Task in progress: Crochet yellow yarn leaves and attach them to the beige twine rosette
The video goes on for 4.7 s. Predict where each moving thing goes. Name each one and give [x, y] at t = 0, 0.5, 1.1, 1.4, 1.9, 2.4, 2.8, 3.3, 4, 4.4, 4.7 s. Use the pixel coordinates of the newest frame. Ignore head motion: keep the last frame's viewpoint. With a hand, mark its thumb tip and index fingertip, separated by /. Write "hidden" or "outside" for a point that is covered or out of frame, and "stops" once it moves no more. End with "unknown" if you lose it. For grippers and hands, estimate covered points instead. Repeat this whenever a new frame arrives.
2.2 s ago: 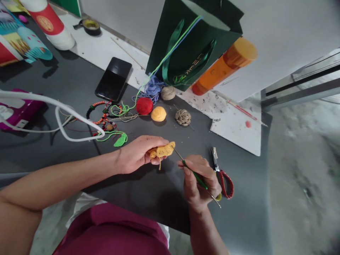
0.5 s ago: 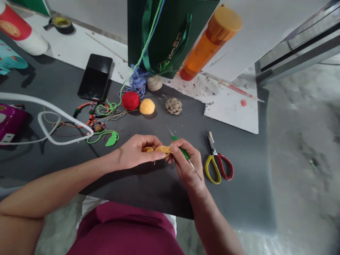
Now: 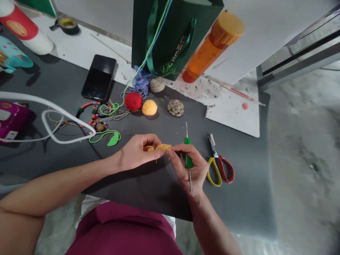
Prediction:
yellow crocheted leaf piece: [161, 147] [162, 145] [162, 143] [161, 141] [160, 141] [160, 140] stops
green-handled crochet hook: [189, 156] [185, 156] [202, 161] [202, 164] [200, 165] [196, 167] [197, 168] [196, 168] [191, 167] [188, 167] [184, 167]
left hand: [171, 154]/[159, 153] [173, 150]/[164, 152] [167, 140]/[159, 148] [164, 138]/[157, 146] [163, 137]/[157, 145] [163, 136]/[156, 144] [163, 135]/[156, 144] [163, 134]/[155, 144] [165, 134]/[156, 144] [163, 133]/[155, 143] [162, 133]/[156, 143]
right hand: [168, 150]/[168, 151] [169, 153]/[164, 149] [189, 155]/[189, 147] [185, 157]/[184, 154] [181, 157]/[180, 155] [178, 158]/[177, 155] [179, 158]/[178, 156] [177, 158]/[176, 157] [174, 157]/[174, 154] [172, 158]/[171, 155] [169, 159]/[169, 154]

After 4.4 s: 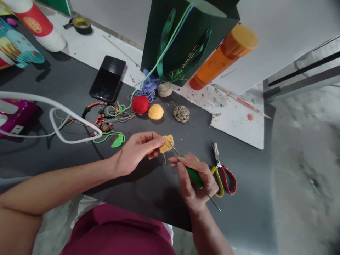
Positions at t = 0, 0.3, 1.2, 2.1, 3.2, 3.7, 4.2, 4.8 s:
yellow crocheted leaf piece: [166, 144] [166, 144] [167, 145] [168, 147] [165, 149] [160, 144] [167, 154] [168, 158]
green-handled crochet hook: [194, 176] [190, 177] [196, 175] [197, 173] [199, 174] [201, 175] [197, 165] [195, 171]
left hand: [171, 139]/[161, 148] [169, 139]/[162, 148] [171, 140]/[161, 149] [171, 142]/[165, 151] [173, 141]/[162, 152] [169, 138]/[156, 146] [174, 147]/[163, 156] [174, 162]/[168, 160]
right hand: [177, 165]/[178, 162] [174, 166]/[175, 162] [181, 165]/[183, 160] [179, 165]/[185, 157] [179, 167]/[183, 161] [183, 167]/[185, 162] [187, 153]/[180, 150] [174, 152]/[175, 158]

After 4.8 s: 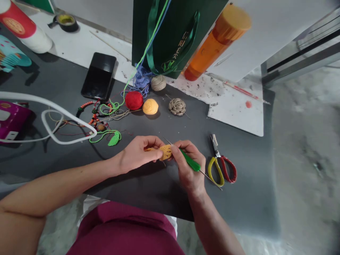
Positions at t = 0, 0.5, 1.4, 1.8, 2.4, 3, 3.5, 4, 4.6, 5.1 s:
green-handled crochet hook: [192, 163] [194, 161] [187, 163] [189, 160] [184, 164] [201, 163] [205, 166] [203, 167] [204, 164] [203, 164]
left hand: [170, 156]/[164, 155] [172, 146]/[162, 152] [168, 154]/[166, 145] [169, 153]/[164, 153] [172, 146]/[164, 154] [172, 148]/[163, 151] [169, 141]/[163, 149] stops
right hand: [169, 146]/[171, 151] [176, 143]/[170, 150] [166, 155]/[168, 158] [168, 149]/[169, 152] [168, 151]/[163, 149] [183, 149]/[177, 144] [181, 151]/[182, 155] stops

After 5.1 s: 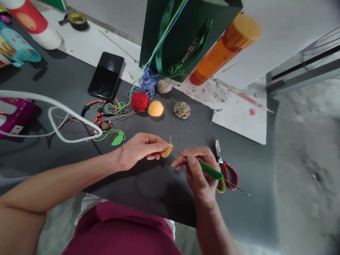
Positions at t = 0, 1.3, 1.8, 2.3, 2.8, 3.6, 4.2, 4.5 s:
green-handled crochet hook: [208, 169] [210, 166] [196, 182] stops
right hand: [186, 156]/[187, 160] [192, 153]/[190, 159] [176, 164]/[170, 164] [177, 164]/[173, 165] stops

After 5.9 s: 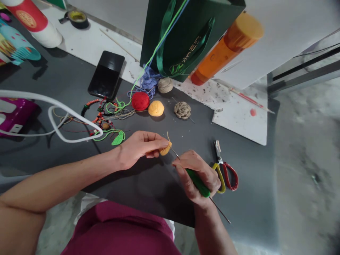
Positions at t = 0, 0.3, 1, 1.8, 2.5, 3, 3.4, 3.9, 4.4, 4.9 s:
green-handled crochet hook: [198, 182] [195, 179] [194, 183] [193, 180] [193, 181] [203, 174] [202, 174] [201, 174] [199, 179] [198, 178]
left hand: [180, 146]/[165, 151] [176, 144]/[165, 150] [177, 143]/[163, 150] [175, 144]/[163, 150] [177, 143]/[163, 149] [175, 140]/[168, 145] [175, 142]/[167, 148] stops
right hand: [178, 167]/[174, 168] [177, 165]/[172, 162] [178, 168]/[168, 167] [176, 165]/[169, 165] [177, 166]/[169, 166] [181, 161]/[185, 160] [182, 160]/[183, 161] [180, 161]/[182, 161] [180, 163]/[180, 163] [179, 163]/[179, 162]

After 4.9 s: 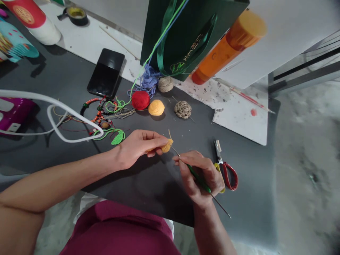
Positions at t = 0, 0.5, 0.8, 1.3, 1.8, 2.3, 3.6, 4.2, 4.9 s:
green-handled crochet hook: [199, 178] [197, 178] [198, 177] [196, 174] [194, 175] [196, 175] [200, 165] [201, 165] [205, 170]
left hand: [178, 141]/[166, 148] [175, 141]/[167, 148] [175, 143]/[168, 147] [176, 145]/[177, 142] [177, 142]/[175, 147] [175, 149]/[176, 143] [175, 144]/[176, 144] [174, 147]/[176, 145] [170, 148]/[175, 144]
right hand: [180, 163]/[180, 162] [178, 163]/[179, 162] [180, 164]/[182, 163] [178, 161]/[181, 161] [177, 161]/[179, 161] [178, 161]/[179, 161] [185, 156]/[187, 157] [186, 157]/[186, 157] [186, 160]/[188, 161]

